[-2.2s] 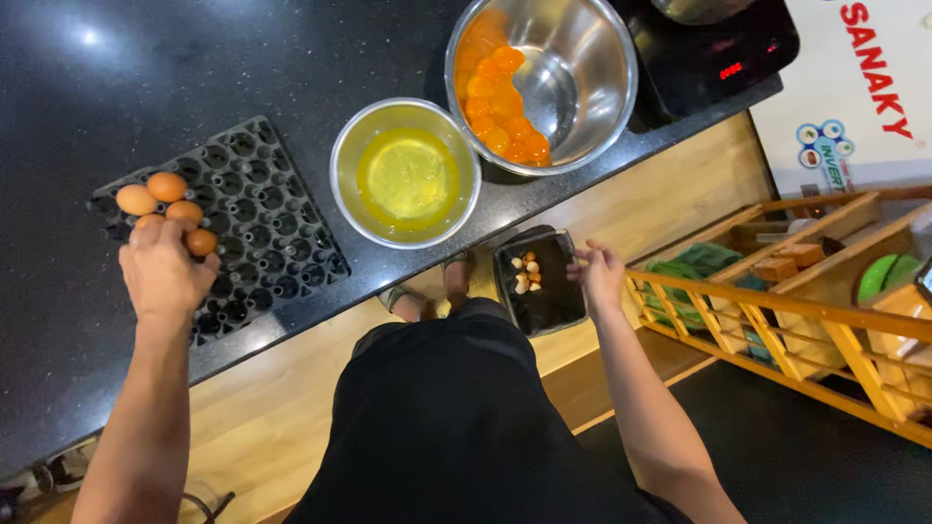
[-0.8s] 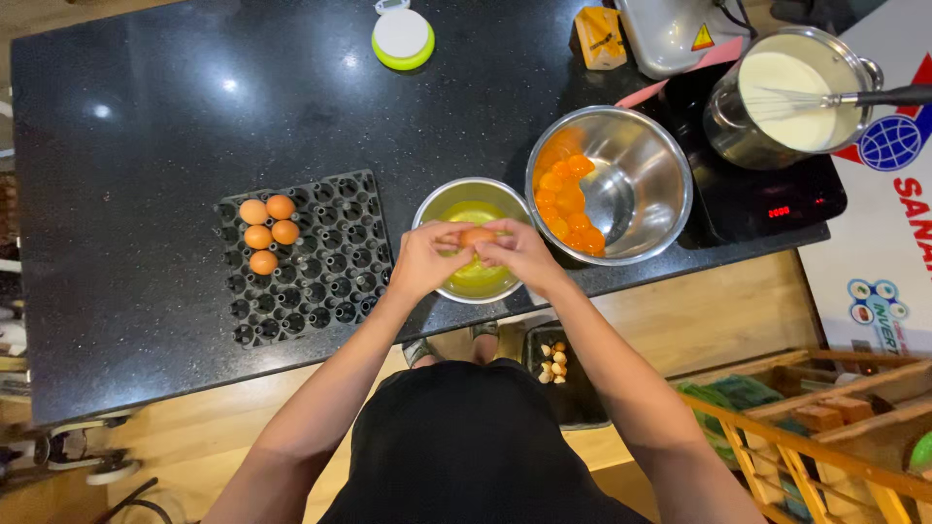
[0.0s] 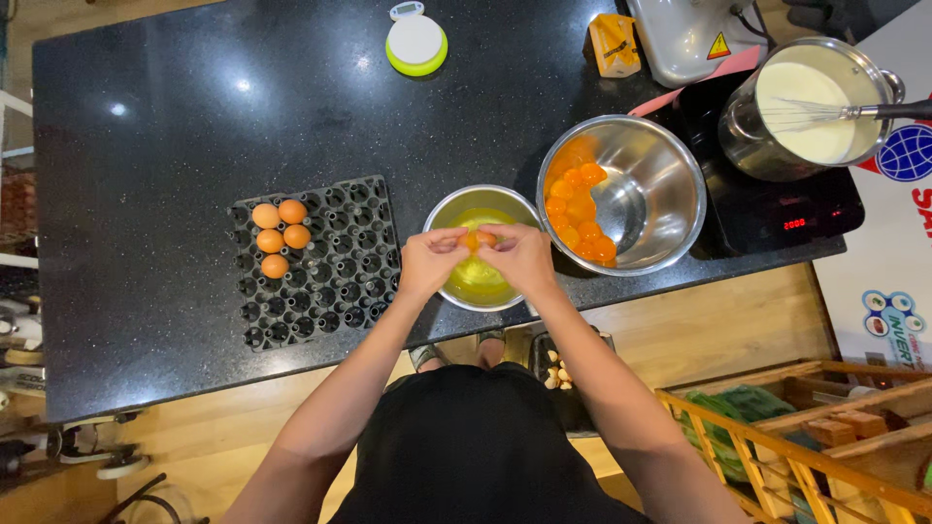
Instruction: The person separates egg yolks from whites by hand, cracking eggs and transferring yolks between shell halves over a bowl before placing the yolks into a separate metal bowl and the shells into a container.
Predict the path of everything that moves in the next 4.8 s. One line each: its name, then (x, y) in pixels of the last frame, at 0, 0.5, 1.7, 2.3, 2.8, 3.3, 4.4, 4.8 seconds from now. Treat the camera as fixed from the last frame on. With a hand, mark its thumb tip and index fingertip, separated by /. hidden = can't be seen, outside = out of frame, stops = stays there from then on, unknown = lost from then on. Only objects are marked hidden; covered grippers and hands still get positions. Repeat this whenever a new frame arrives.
brown egg: (478, 240) (481, 228) (482, 215) (486, 223) stops
left hand: (466, 249)/(464, 228) (462, 241)/(464, 218) (460, 216)/(458, 186) (475, 239)/(474, 211) (466, 237)/(462, 209) (463, 236)/(466, 208) (473, 245)/(468, 217) (465, 238)/(462, 211)
right hand: (482, 249)/(484, 229) (497, 231)/(498, 207) (518, 222)/(506, 214) (501, 215)/(501, 208) (508, 230)/(503, 214) (511, 222)/(500, 213) (497, 224)/(503, 212) (511, 222)/(509, 212)

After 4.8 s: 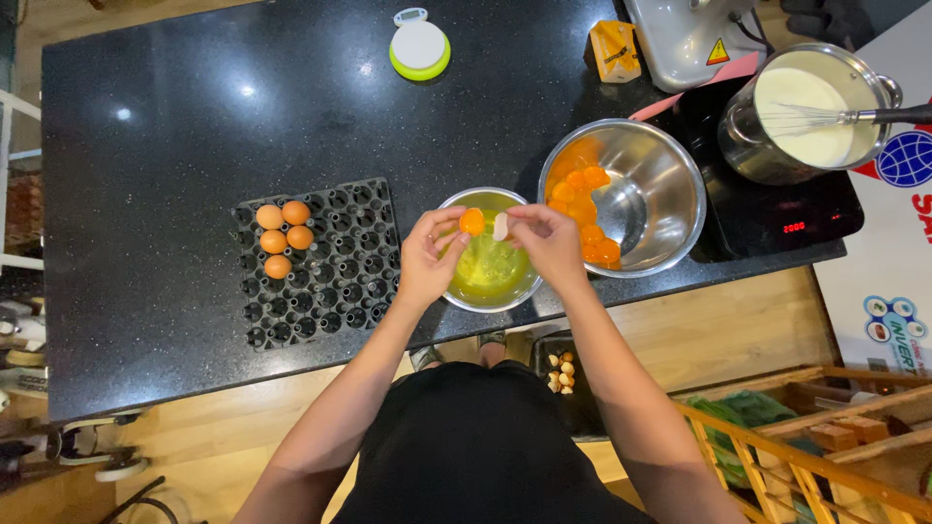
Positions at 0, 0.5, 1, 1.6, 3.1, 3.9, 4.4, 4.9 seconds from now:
brown egg: (484, 224) (487, 219) (498, 181) (500, 196) (497, 210) (489, 207) (487, 206) (470, 211)
left hand: (466, 239)/(463, 212) (470, 231)/(477, 207) (477, 203)/(476, 169) (486, 220)/(479, 187) (478, 224)/(487, 196) (472, 226)/(468, 194) (466, 231)/(464, 203) (460, 226)/(455, 196)
right hand: (512, 223)/(509, 214) (512, 211)/(501, 206) (535, 183)/(535, 160) (524, 197)/(525, 173) (522, 200)/(509, 195) (518, 202)/(515, 184) (521, 188)/(513, 177) (494, 208)/(482, 203)

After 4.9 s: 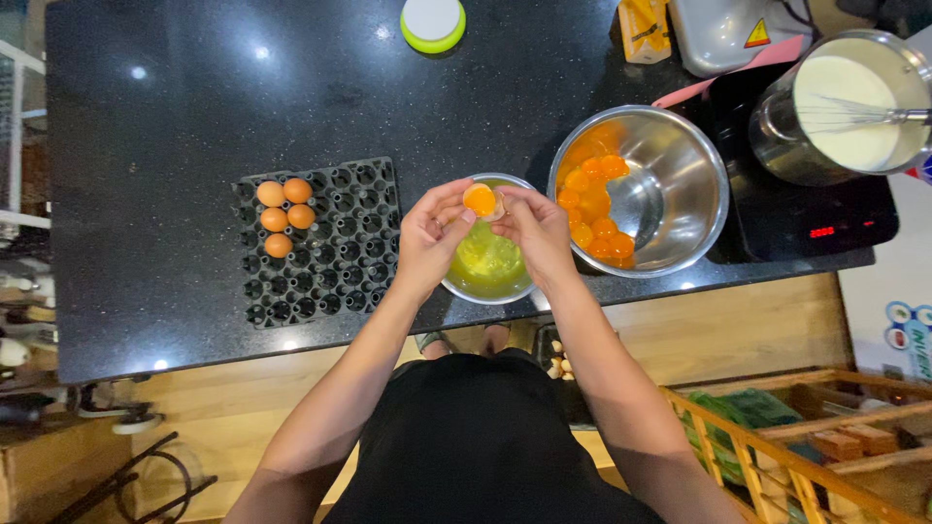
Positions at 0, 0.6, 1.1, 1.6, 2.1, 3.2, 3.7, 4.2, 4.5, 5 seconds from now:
brown egg: (485, 201) (492, 183) (516, 163) (593, 197) (622, 188) hidden hidden hidden hidden hidden
brown egg: (300, 215) (300, 215) (300, 215) (300, 215) (300, 215) (300, 215) (300, 215) (300, 215) (300, 209) (484, 266)
left hand: (473, 217)/(470, 185) (467, 194)/(474, 162) (483, 175)/(498, 137) (579, 206)/(597, 182) (606, 196)/(618, 165) (288, 244)/(282, 205) (295, 244)/(290, 220) (304, 243)/(300, 223) (309, 227)/(289, 206) (492, 283)/(484, 257)
right hand: (510, 199)/(498, 192) (527, 173)/(510, 167) (559, 147)/(538, 144) (613, 195)/(616, 184) (639, 199)/(645, 188) (514, 292)/(539, 283) (405, 318)/(439, 290) unknown

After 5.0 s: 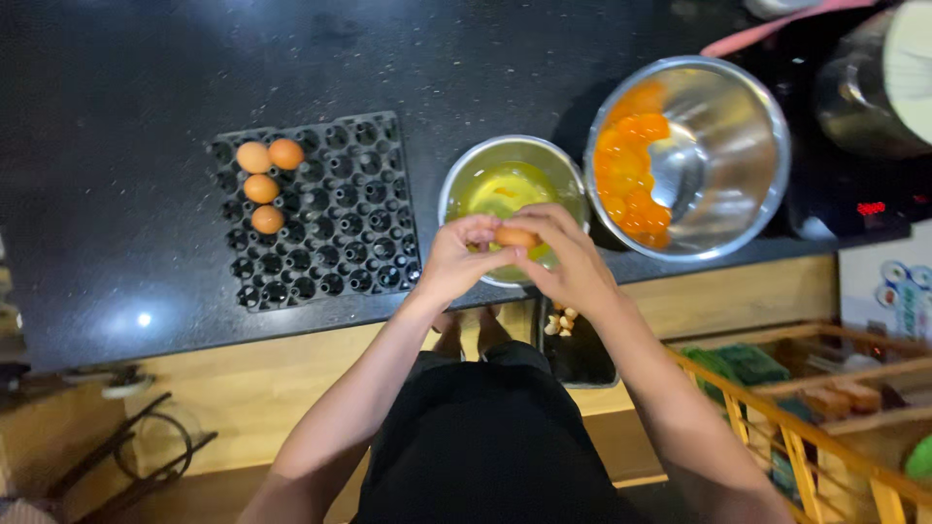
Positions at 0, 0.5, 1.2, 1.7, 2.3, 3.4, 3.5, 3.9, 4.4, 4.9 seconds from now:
brown egg: (514, 236) (550, 237) (514, 227) (513, 219) (517, 206) (528, 210) (533, 208) (538, 192) (533, 207) (524, 207)
left hand: (521, 253)/(512, 228) (487, 231)/(483, 213) (511, 237)/(504, 213) (508, 228)/(502, 206) (491, 220)/(492, 200) (514, 223)/(521, 192) (516, 220)/(524, 190) (514, 191)/(519, 162) (513, 222)/(509, 195) (490, 209)/(495, 193)
right hand: (516, 258)/(512, 216) (545, 257)/(547, 224) (518, 241)/(527, 219) (520, 231)/(523, 208) (540, 208)/(542, 186) (540, 229)/(544, 203) (544, 227)/(549, 201) (555, 222)/(561, 199) stops

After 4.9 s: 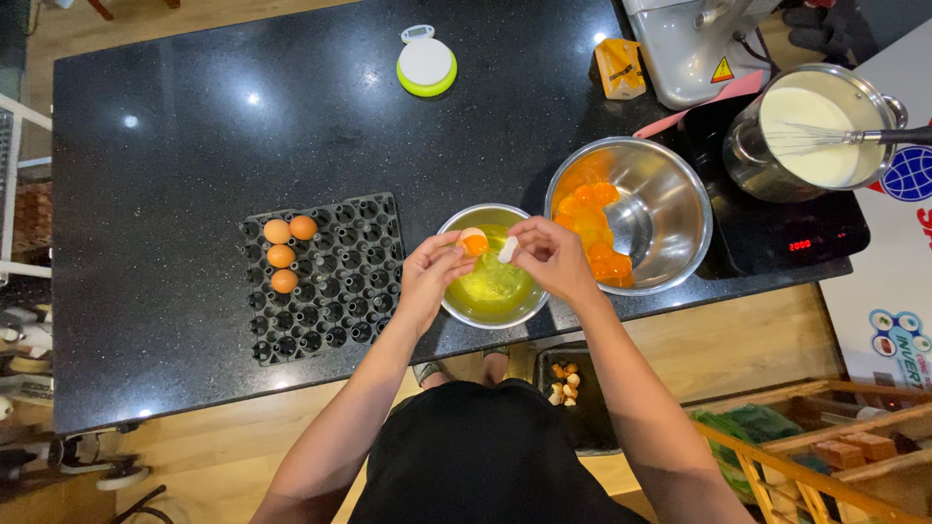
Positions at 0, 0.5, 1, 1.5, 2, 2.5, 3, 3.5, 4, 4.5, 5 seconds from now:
brown egg: (488, 245) (487, 253) (486, 249) (492, 252) (494, 243) (507, 241) (507, 239) (501, 241) stops
left hand: (456, 250)/(461, 235) (443, 240)/(455, 241) (455, 240)/(465, 235) (474, 245)/(473, 234) (478, 244)/(475, 219) (492, 256)/(490, 228) (492, 255)/(487, 227) (487, 252)/(483, 229) (485, 254)/(482, 231) (486, 256)/(483, 235) (470, 247)/(470, 233)
right hand: (514, 254)/(512, 235) (525, 259)/(513, 245) (493, 272)/(499, 239) (493, 276)/(503, 239) (504, 271)/(511, 236) (516, 261)/(522, 227) (515, 257)/(521, 223) (511, 261)/(512, 224) (508, 264)/(507, 227) (504, 266)/(501, 229) (514, 261)/(508, 225)

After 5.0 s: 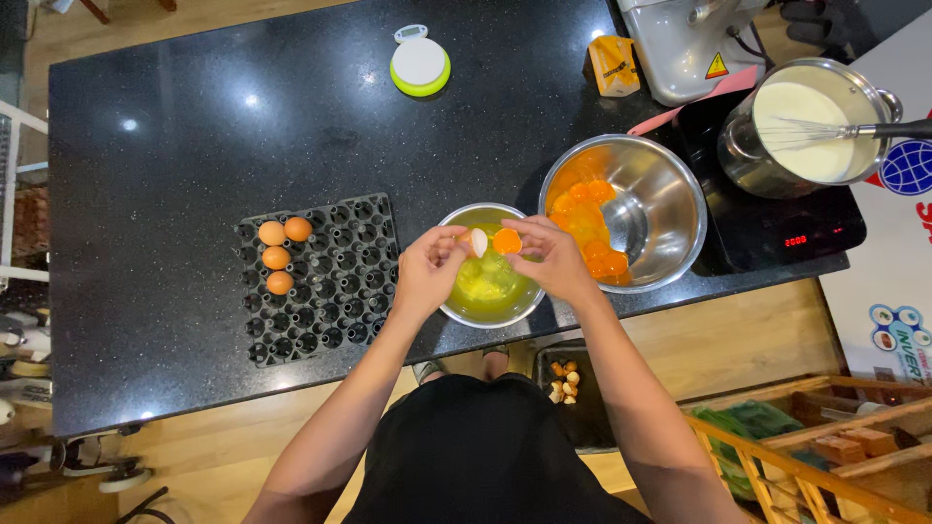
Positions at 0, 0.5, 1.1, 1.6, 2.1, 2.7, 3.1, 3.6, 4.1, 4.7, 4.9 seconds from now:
brown egg: (491, 242) (492, 243) (484, 246) (490, 238) (489, 238) (480, 244) (488, 239) (476, 254) (507, 237) (599, 334) (585, 369)
left hand: (465, 246)/(466, 232) (472, 246)/(468, 231) (471, 251)/(467, 238) (464, 245)/(462, 231) (471, 242)/(467, 230) (470, 250)/(460, 234) (463, 245)/(460, 236) (469, 254)/(465, 244) (478, 244)/(474, 233) (321, 235)/(317, 207) (303, 240)/(304, 208)
right hand: (509, 260)/(503, 224) (504, 260)/(498, 224) (491, 264)/(484, 229) (507, 254)/(500, 219) (500, 256)/(496, 221) (486, 261)/(482, 224) (504, 253)/(498, 218) (569, 233)/(575, 201) (521, 252)/(525, 214) (594, 345)/(610, 314) (614, 364)/(636, 340)

